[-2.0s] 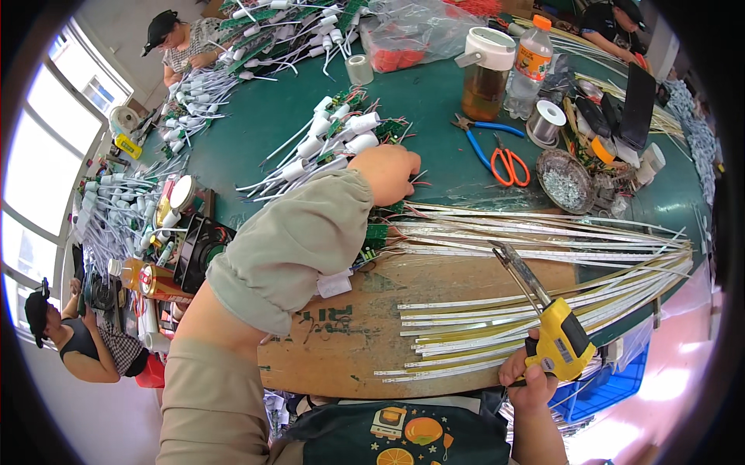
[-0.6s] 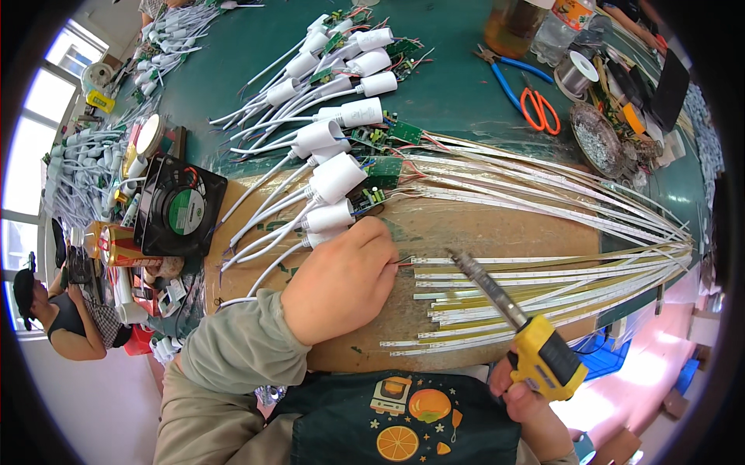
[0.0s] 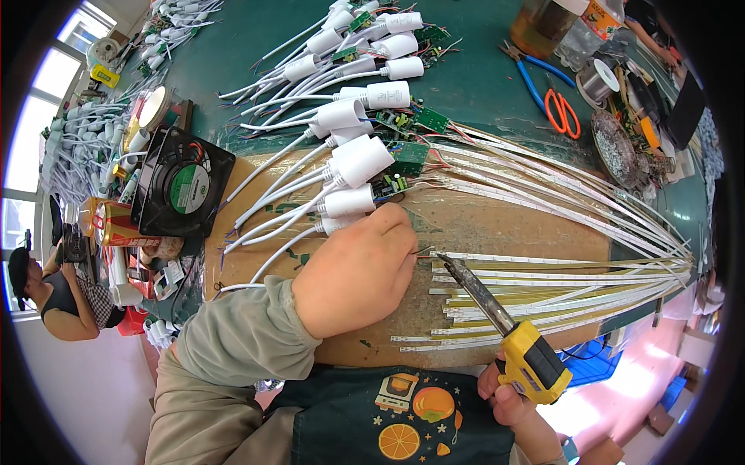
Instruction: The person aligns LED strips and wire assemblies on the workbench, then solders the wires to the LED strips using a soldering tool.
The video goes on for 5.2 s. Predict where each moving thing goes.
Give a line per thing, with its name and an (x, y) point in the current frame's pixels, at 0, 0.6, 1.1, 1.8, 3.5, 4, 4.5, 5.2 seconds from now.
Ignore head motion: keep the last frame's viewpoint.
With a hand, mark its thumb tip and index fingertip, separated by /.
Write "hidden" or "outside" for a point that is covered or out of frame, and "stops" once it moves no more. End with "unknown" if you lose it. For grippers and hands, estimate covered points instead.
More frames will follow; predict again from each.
right hand: (492, 394)/(495, 349) (501, 392)/(498, 351) (501, 391)/(500, 351) (498, 391)/(497, 351) (503, 391)/(500, 345) (499, 387)/(497, 349) (500, 390)/(500, 346) (509, 392)/(510, 348)

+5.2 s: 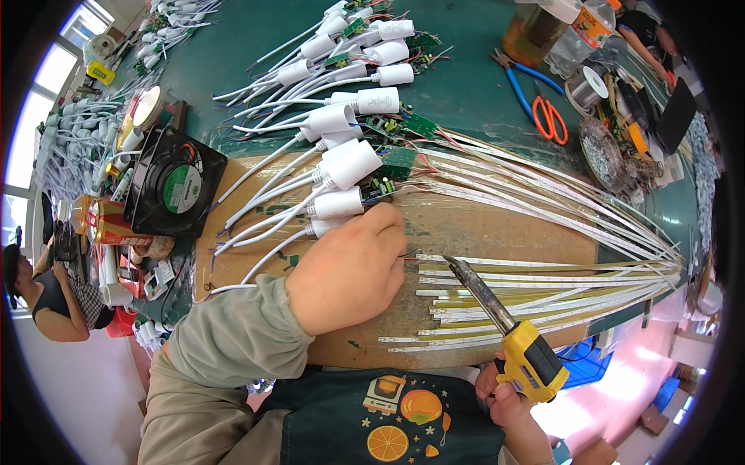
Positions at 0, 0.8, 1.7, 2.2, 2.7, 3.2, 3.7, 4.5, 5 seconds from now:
yellow soldering gun: (524, 350) (518, 350) (518, 349) (517, 351) (508, 348) (507, 346) (506, 349) (507, 353) (512, 356)
right hand: (497, 392)/(498, 349) (488, 390)/(493, 351) (485, 388)/(489, 351) (485, 392)/(489, 353) (472, 392)/(477, 355) (472, 389)/(476, 360) (472, 391)/(478, 353) (472, 390)/(473, 382) (480, 389)/(479, 385)

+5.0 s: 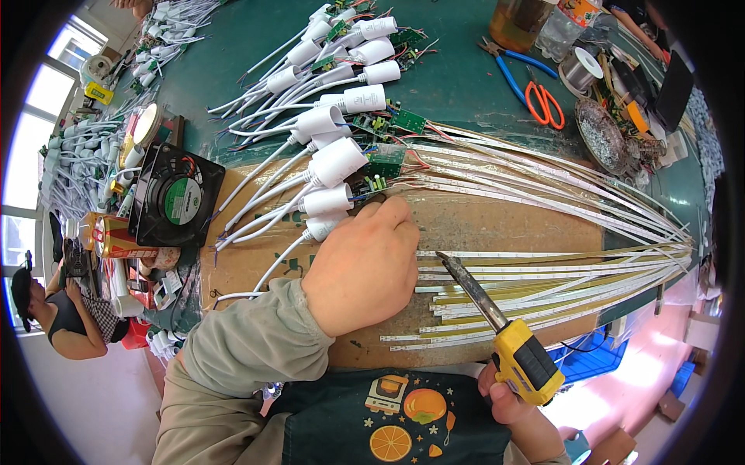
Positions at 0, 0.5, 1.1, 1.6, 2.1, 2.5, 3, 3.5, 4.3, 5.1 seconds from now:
yellow soldering gun: (519, 350) (521, 348) (521, 347) (512, 348) (511, 346) (544, 338) (538, 335) (530, 346) stops
right hand: (488, 385)/(487, 382) (490, 384)/(489, 385) (490, 386)/(490, 388) (476, 387)/(481, 376) (474, 388)/(485, 354) (506, 381)/(511, 347) (502, 381)/(508, 345) (496, 393)/(501, 351) (498, 383)/(502, 355) (502, 378)/(502, 373)

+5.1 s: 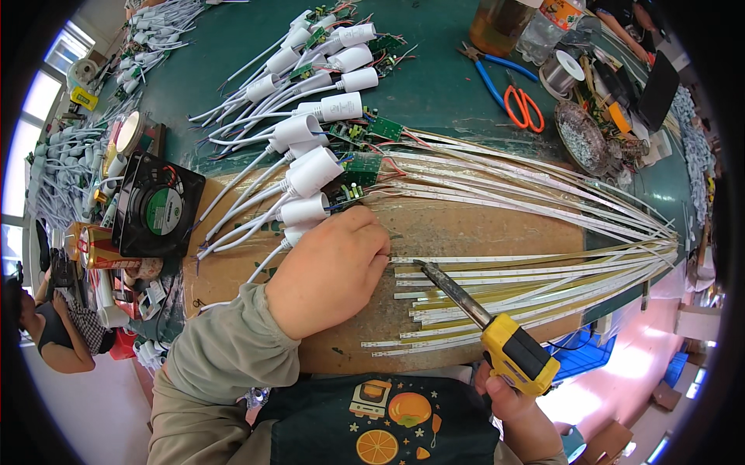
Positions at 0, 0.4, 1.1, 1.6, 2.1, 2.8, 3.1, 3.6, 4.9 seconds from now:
yellow soldering gun: (511, 344) (511, 345) (511, 343) (512, 345) (501, 339) (517, 334) (558, 313) (567, 303) (569, 308)
white socket with cable and circuit board: (298, 235) (298, 234) (297, 234) (298, 234) (300, 236) (299, 235) (300, 234) (299, 234) (298, 276)
long white LED strip: (545, 257) (545, 257) (545, 257) (545, 257) (545, 257) (545, 257) (545, 257) (545, 257) (567, 262)
left hand: (382, 262)/(379, 252) (380, 263)/(378, 252) (376, 263)/(379, 255) (377, 265)/(379, 256) (378, 265)/(379, 256) (379, 265)/(380, 256) (381, 266)/(383, 258) (378, 265)/(380, 256) (317, 284)/(318, 255)
right hand: (486, 380)/(486, 375) (485, 386)/(486, 348) (487, 382)/(489, 367) (482, 390)/(487, 350) (472, 386)/(479, 345) (491, 379)/(485, 365) (532, 361)/(527, 313) (541, 346)/(535, 300) (539, 353)/(536, 301)

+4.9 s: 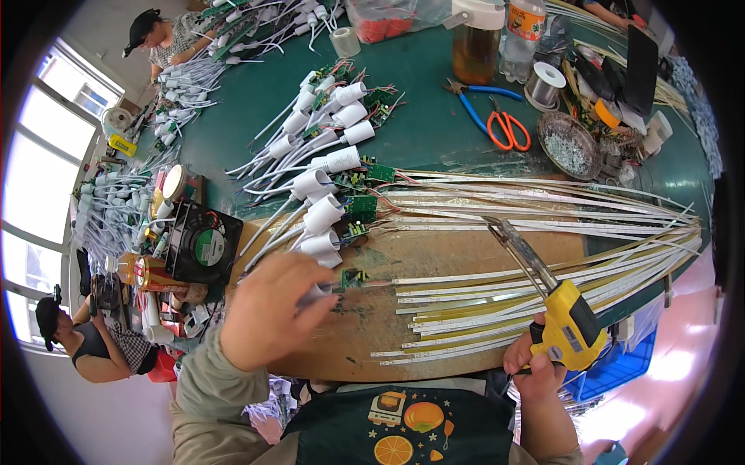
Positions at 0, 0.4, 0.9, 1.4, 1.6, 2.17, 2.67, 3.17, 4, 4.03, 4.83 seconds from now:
white socket with cable and circuit board: (313, 293) (320, 249) stops
white socket with cable and circuit board: hidden hidden (324, 132) hidden hidden hidden (340, 313) (340, 313) (308, 268) stops
long white LED strip: (547, 267) (528, 232) stops
long white LED strip: hidden (553, 281) (553, 281) (553, 281) (553, 281) (553, 281) (569, 248) (560, 247) (539, 254) stops
left hand: (329, 299)/(328, 276) (336, 173)/(326, 161) (325, 135)/(325, 124) (306, 140)/(304, 134) (403, 257)/(404, 246) (416, 252)/(414, 245) (413, 274)/(412, 281) (413, 269)/(410, 256) (369, 284)/(379, 271) (368, 285)/(378, 271) (365, 292)/(370, 281)

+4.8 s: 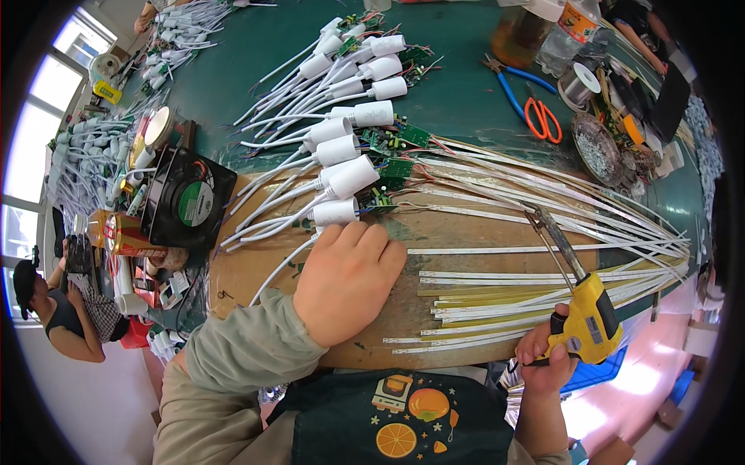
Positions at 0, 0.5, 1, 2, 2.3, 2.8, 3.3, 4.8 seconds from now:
yellow soldering gun: (588, 307) (556, 325) (515, 334) (522, 327) (521, 329) (519, 328) hidden (518, 325)
right hand: (561, 348)/(558, 302) (523, 380)/(523, 325) (484, 387)/(490, 339) (499, 376)/(496, 333) stops

